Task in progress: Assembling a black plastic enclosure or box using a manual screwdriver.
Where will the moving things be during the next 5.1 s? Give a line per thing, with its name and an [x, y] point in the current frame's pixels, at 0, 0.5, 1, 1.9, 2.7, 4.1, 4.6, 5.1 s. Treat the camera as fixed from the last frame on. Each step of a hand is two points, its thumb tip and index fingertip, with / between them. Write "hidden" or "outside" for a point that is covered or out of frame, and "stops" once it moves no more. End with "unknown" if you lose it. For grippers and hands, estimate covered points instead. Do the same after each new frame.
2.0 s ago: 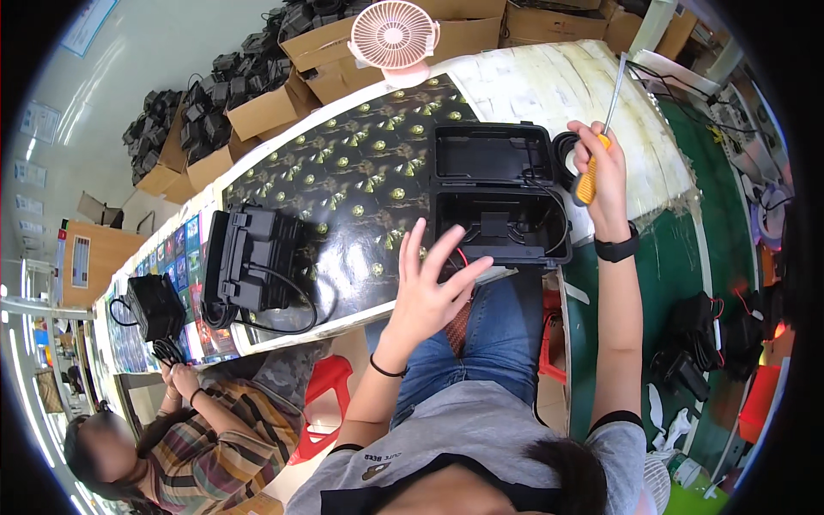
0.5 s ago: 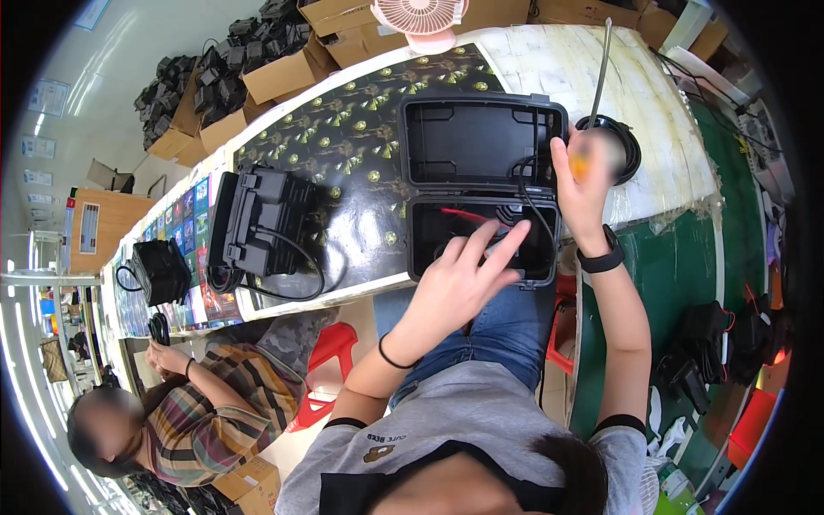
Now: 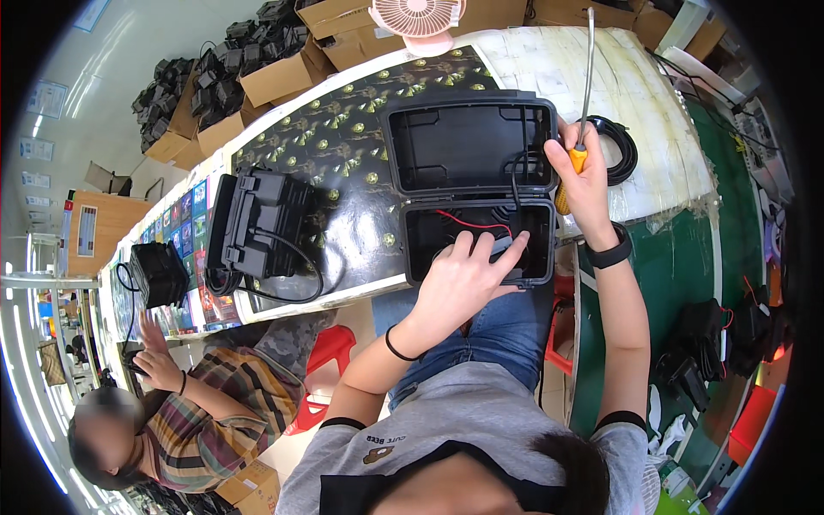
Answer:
yellow-handled screwdriver: [581, 139] [613, 158] [608, 160] [607, 155] [605, 156] [568, 161] [574, 152] [572, 153]
black hinged plastic enclosure: [476, 193] [469, 185] [466, 186] [470, 181] [468, 180] [462, 173] stops
left hand: [506, 289]/[523, 234] [499, 271]/[487, 214] [441, 250]/[419, 225] [446, 240]/[425, 212] [450, 246]/[430, 219] [437, 212]/[395, 195] [440, 213]/[407, 175] [407, 172]/[393, 172]
right hand: [547, 143]/[568, 147] [557, 186]/[599, 166] [548, 176]/[589, 169] [554, 161]/[591, 159] [553, 160]/[589, 162] [534, 167]/[557, 175] stops

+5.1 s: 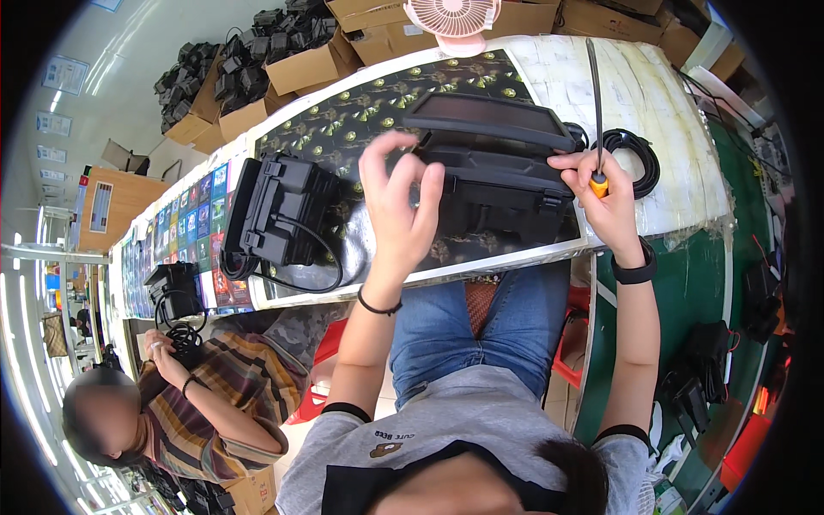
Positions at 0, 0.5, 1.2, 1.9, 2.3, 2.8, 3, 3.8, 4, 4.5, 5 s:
yellow-handled screwdriver: [599, 165] [604, 144] [596, 144] [588, 151] [651, 150] [661, 156] [668, 159] [566, 184] [553, 210] [510, 201] [502, 197]
black hinged plastic enclosure: [496, 171] [511, 159] [511, 141] [517, 145] [498, 128] [494, 139] [495, 139] [476, 140] [480, 144] [445, 145] [432, 144]
left hand: [437, 170]/[424, 169] [508, 130]/[511, 91] [499, 102]/[494, 74] [495, 108]/[493, 78] [597, 153]/[587, 104] [589, 199]/[586, 124] [585, 204]/[587, 123] [458, 134]/[456, 105] [448, 135]/[445, 109] [412, 148]/[405, 121] [404, 152]/[392, 123]
right hand: [565, 171]/[583, 181] [573, 150]/[589, 156] [570, 160]/[573, 153] [564, 172]/[561, 146] [626, 137]/[625, 135] [644, 134]/[646, 137] [649, 137]/[652, 139] [593, 218]/[589, 190] [576, 238]/[573, 211] [531, 235]/[533, 205] [527, 224]/[514, 190]

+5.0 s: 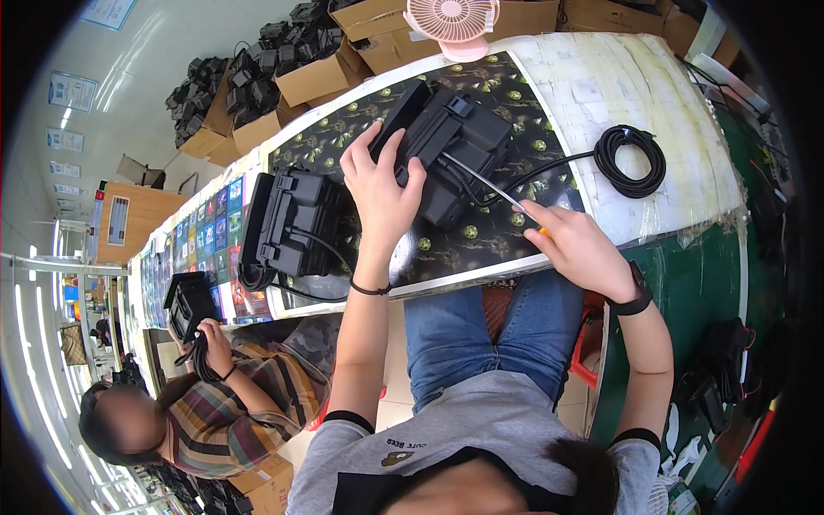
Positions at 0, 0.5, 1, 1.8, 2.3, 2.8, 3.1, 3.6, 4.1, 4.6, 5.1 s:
yellow-handled screwdriver: [512, 202] [510, 214] [503, 217] [620, 179] [597, 153] [596, 158] [591, 142] [571, 182] [582, 180] [585, 195] [725, 176]
black hinged plastic enclosure: [440, 152] [445, 154] [443, 156] [438, 160] [435, 153] [430, 175] [425, 190] [448, 226] [463, 226] [424, 221] [270, 223]
coiled black cable: [630, 161] [630, 161] [630, 161] [630, 161] [617, 161] [609, 157] [595, 167] [597, 169] [597, 169] [597, 169] [436, 223]
left hand: [413, 162]/[400, 133] [414, 163]/[400, 138] [415, 166]/[400, 140] [397, 163]/[424, 145] [445, 159]/[432, 128] [440, 177]/[431, 143] [431, 201]/[429, 165] [468, 270]/[471, 246] [488, 275]/[491, 256] [422, 246]/[412, 219] [271, 201]/[261, 184]
right hand: [538, 229]/[524, 194] [533, 250]/[528, 214] [544, 258]/[524, 213] [615, 193]/[616, 158] [601, 193]/[614, 164] [610, 194]/[615, 164] [579, 176]/[594, 164] [523, 205]/[553, 202] [530, 203]/[562, 204] [550, 178]/[577, 184] [722, 147]/[720, 143]

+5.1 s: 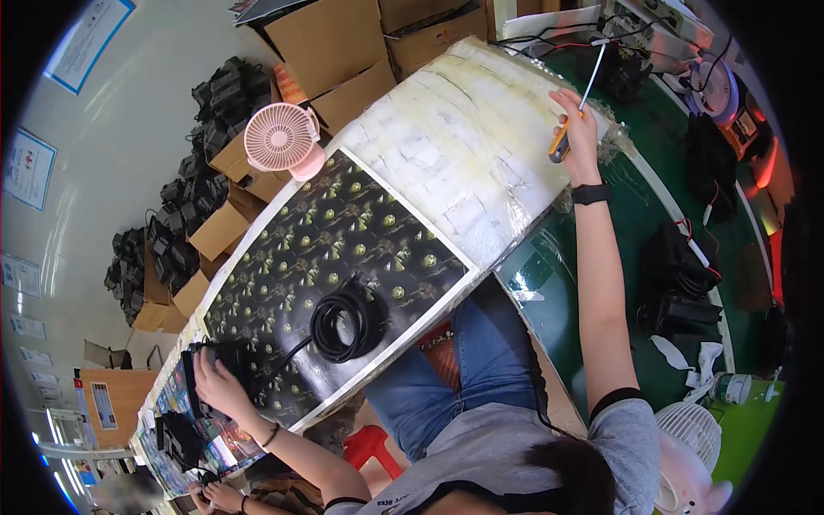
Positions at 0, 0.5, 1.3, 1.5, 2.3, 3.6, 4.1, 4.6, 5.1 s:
yellow-handled screwdriver: [575, 116] [604, 89] [589, 87] [593, 76] [463, 217] [447, 243] [447, 241] [448, 225] [455, 235]
coiled black cable: [348, 323] [347, 324] [346, 323] [347, 324] [264, 318] [242, 337] stops
black hinged plastic enclosure: [621, 72] [621, 72] [615, 74] [617, 89] [448, 164] [385, 290] [389, 288] [393, 279] [394, 281]
coiled black cable: hidden hidden hidden hidden hidden [389, 327] [390, 328] [286, 347] [286, 347]
left hand: [216, 358]/[203, 347] [380, 332]/[359, 310] [378, 331]/[362, 311] [379, 330]/[364, 310] [289, 321]/[266, 302] [429, 382]/[410, 375] [382, 331]/[371, 307] [308, 383]/[286, 375] [404, 379]/[394, 366]
right hand: [557, 94]/[556, 91] [598, 98]/[600, 99] [596, 97]/[601, 95] [592, 91]/[596, 89] [456, 221]/[460, 211] [424, 258]/[417, 211] [428, 258]/[418, 210] [432, 246]/[425, 203] [434, 251]/[429, 202]

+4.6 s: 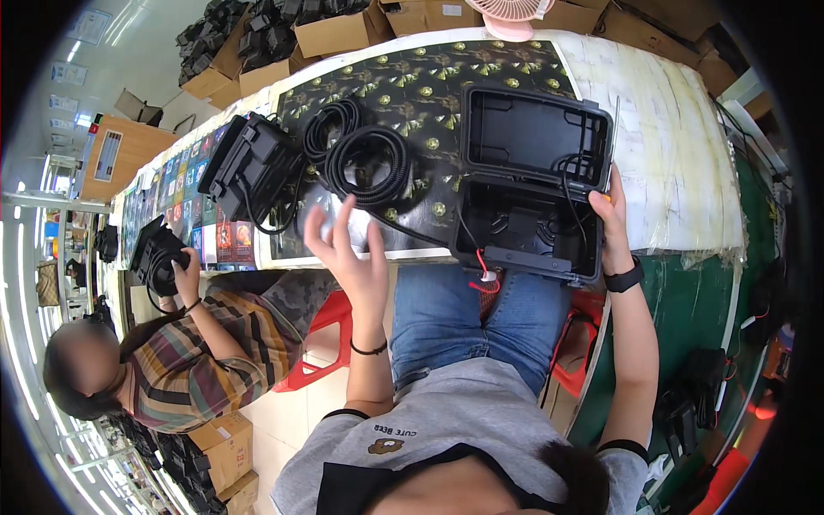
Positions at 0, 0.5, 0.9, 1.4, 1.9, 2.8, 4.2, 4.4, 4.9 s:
yellow-handled screwdriver: [609, 187] [609, 200] [609, 192] [606, 193] [603, 188] [601, 193] [652, 200] [650, 203] [630, 166]
black hinged plastic enclosure: [533, 187] [534, 190] [531, 193] [529, 194] [526, 194] [521, 202] [544, 201] [541, 209] [515, 188]
left hand: [375, 224]/[359, 201] [484, 288]/[495, 270] [468, 301]/[490, 292] [470, 296]/[473, 271] [460, 234]/[474, 208] [527, 279]/[572, 251] [526, 301]/[548, 253] [474, 279]/[466, 238] [464, 226]/[458, 201]
right hand: [590, 192]/[597, 151] [592, 197]/[601, 154] [590, 200]/[600, 154] [589, 200]/[597, 156] [586, 195]/[597, 151] [582, 203]/[595, 150] [646, 212]/[631, 157] [645, 223]/[628, 161] [609, 192]/[595, 131]

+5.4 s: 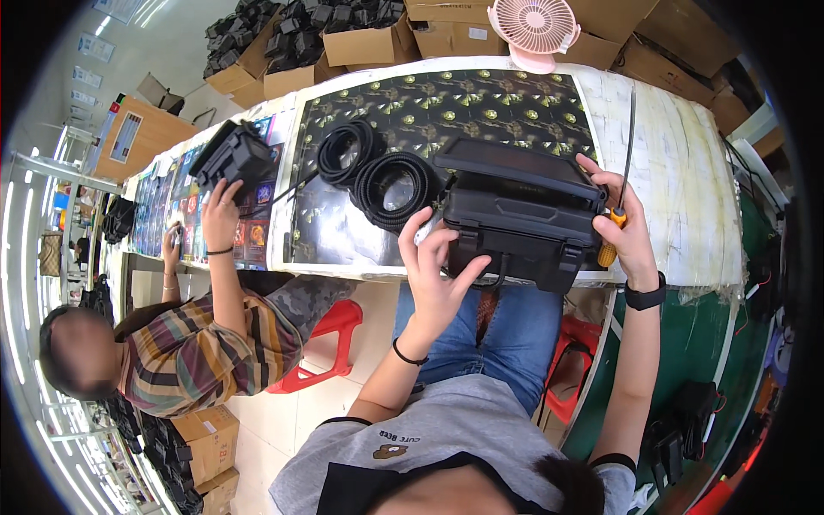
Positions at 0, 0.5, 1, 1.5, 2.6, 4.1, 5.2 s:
yellow-handled screwdriver: [621, 203] [622, 203] [624, 202] [623, 205] [614, 229] [623, 216] [583, 172]
black hinged plastic enclosure: [520, 214] [523, 215] [522, 213] [518, 217] [512, 211] [507, 208] [498, 189]
left hand: [481, 254]/[451, 231] [477, 245]/[458, 206] [470, 226]/[451, 210] [476, 242]/[460, 207] [492, 271]/[471, 212] [505, 277]/[495, 269] [496, 244]/[468, 191]
right hand: [593, 218]/[589, 176] [593, 207]/[591, 169] [591, 208]/[590, 170] [592, 214]/[590, 173] [574, 229]/[587, 213] [585, 211]/[596, 206] [553, 165]/[553, 143]

